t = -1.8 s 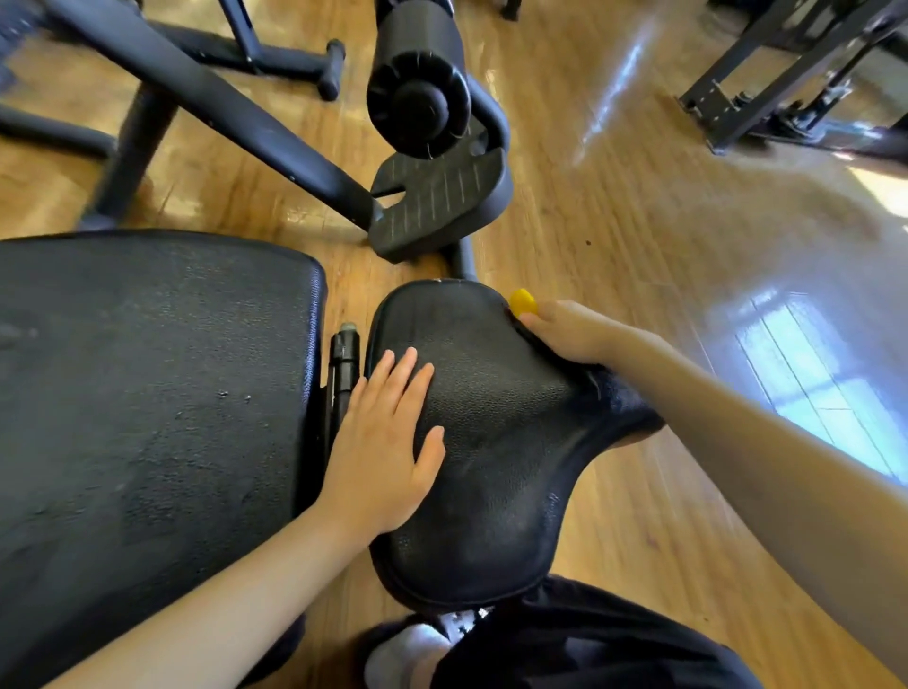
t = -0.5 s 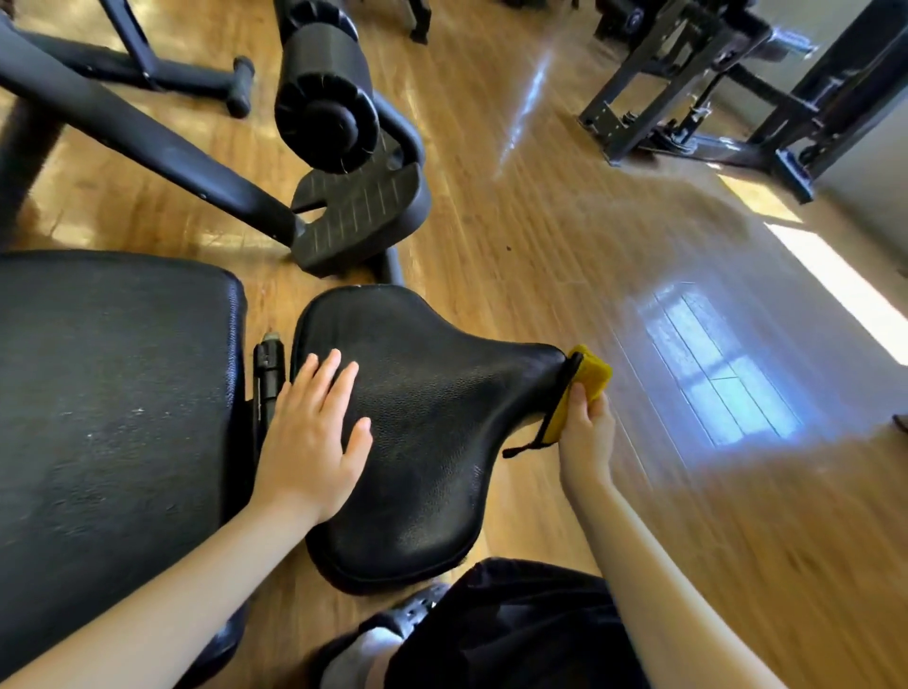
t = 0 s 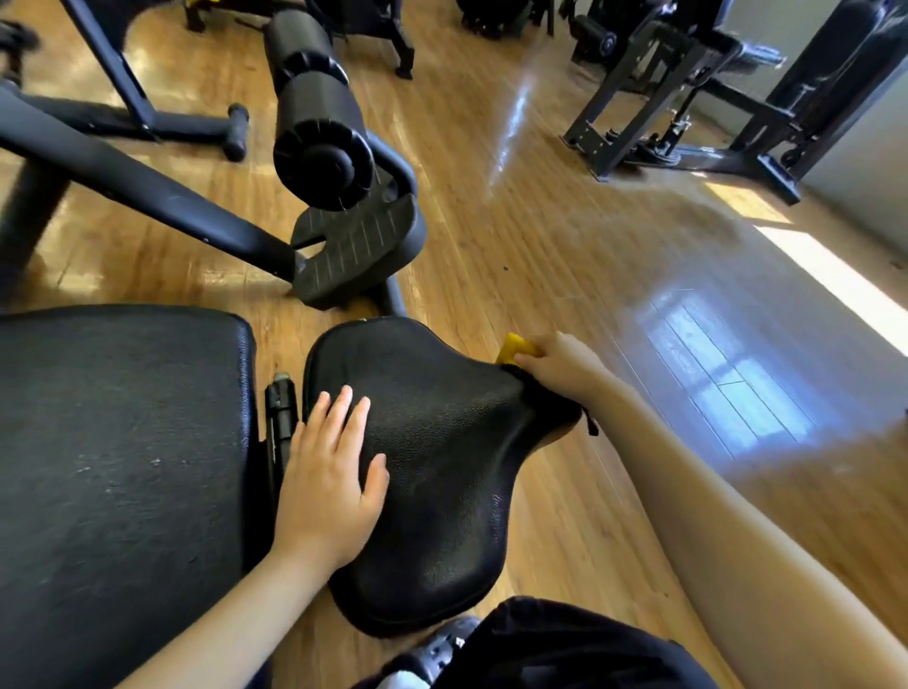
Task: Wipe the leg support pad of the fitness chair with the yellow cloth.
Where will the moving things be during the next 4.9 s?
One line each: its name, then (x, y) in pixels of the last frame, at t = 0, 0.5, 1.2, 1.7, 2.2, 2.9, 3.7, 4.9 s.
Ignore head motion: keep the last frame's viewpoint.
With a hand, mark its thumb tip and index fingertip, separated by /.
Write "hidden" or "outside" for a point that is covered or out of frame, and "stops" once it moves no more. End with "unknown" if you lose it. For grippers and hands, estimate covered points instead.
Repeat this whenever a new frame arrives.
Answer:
yellow cloth with black trim: (516, 349) (429, 321) (355, 304) (327, 328) (388, 310) (492, 351) (592, 411) (520, 562)
left hand: (382, 451)/(364, 394) (380, 449)/(361, 388) (379, 447)/(357, 381) (378, 443)/(339, 380) (379, 446)/(344, 382) (380, 447)/(348, 387) stops
right hand: (513, 356)/(523, 371) (424, 323)/(441, 338) (352, 312)/(358, 318) (328, 335)/(322, 321) (379, 329)/(380, 311) (491, 367)/(496, 370) (589, 404)/(575, 404) (512, 548)/(497, 543)

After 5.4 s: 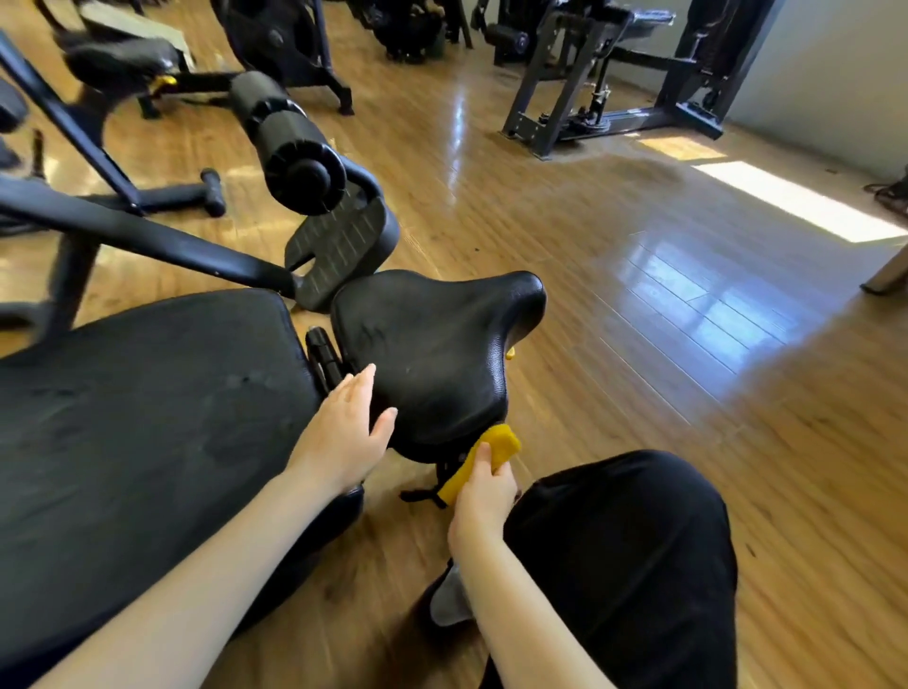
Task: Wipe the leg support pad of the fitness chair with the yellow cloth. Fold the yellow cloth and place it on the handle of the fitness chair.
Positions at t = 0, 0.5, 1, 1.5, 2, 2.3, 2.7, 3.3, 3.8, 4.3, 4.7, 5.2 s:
yellow cloth with black trim: (485, 455) (475, 393) (285, 362) (229, 372) outside outside hidden hidden hidden outside outside outside
left hand: (390, 404)/(368, 360) (206, 500)/(191, 455) (139, 510)/(114, 461) (94, 549)/(75, 511) outside unknown
right hand: (487, 441)/(479, 436) (459, 403)/(484, 375) (276, 370)/(281, 366) (216, 390)/(216, 357) outside/(30, 447) outside unknown

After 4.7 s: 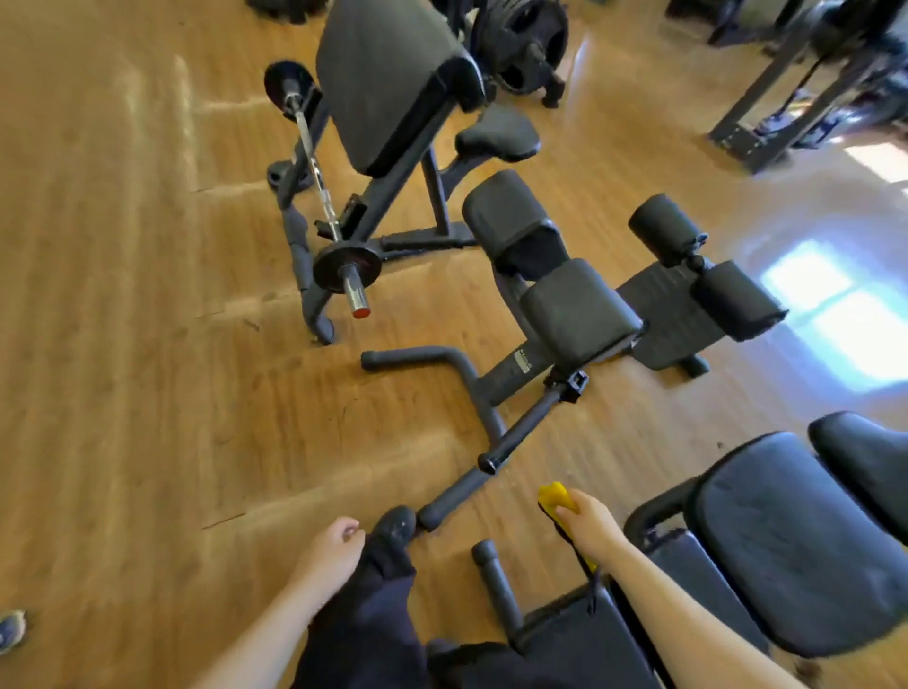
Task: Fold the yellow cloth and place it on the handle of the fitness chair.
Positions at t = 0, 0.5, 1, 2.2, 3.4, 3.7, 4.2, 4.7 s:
yellow cloth with black trim: (558, 503) (560, 324) (556, 331) (543, 277) (574, 305) (541, 275) (545, 296) (547, 271)
left hand: (359, 529)/(359, 522) (565, 326)/(572, 317) (566, 303)/(569, 301) (552, 269)/(559, 264) (541, 281)/(558, 286) (543, 271)/(561, 269) (536, 295)/(553, 274) (540, 286)/(563, 281)
right hand: (554, 507)/(552, 498) (551, 325)/(552, 303) (566, 304)/(583, 304) (540, 293)/(553, 262) (600, 309)/(597, 311) (533, 302)/(564, 257) (570, 296)/(581, 277) (524, 310)/(545, 275)

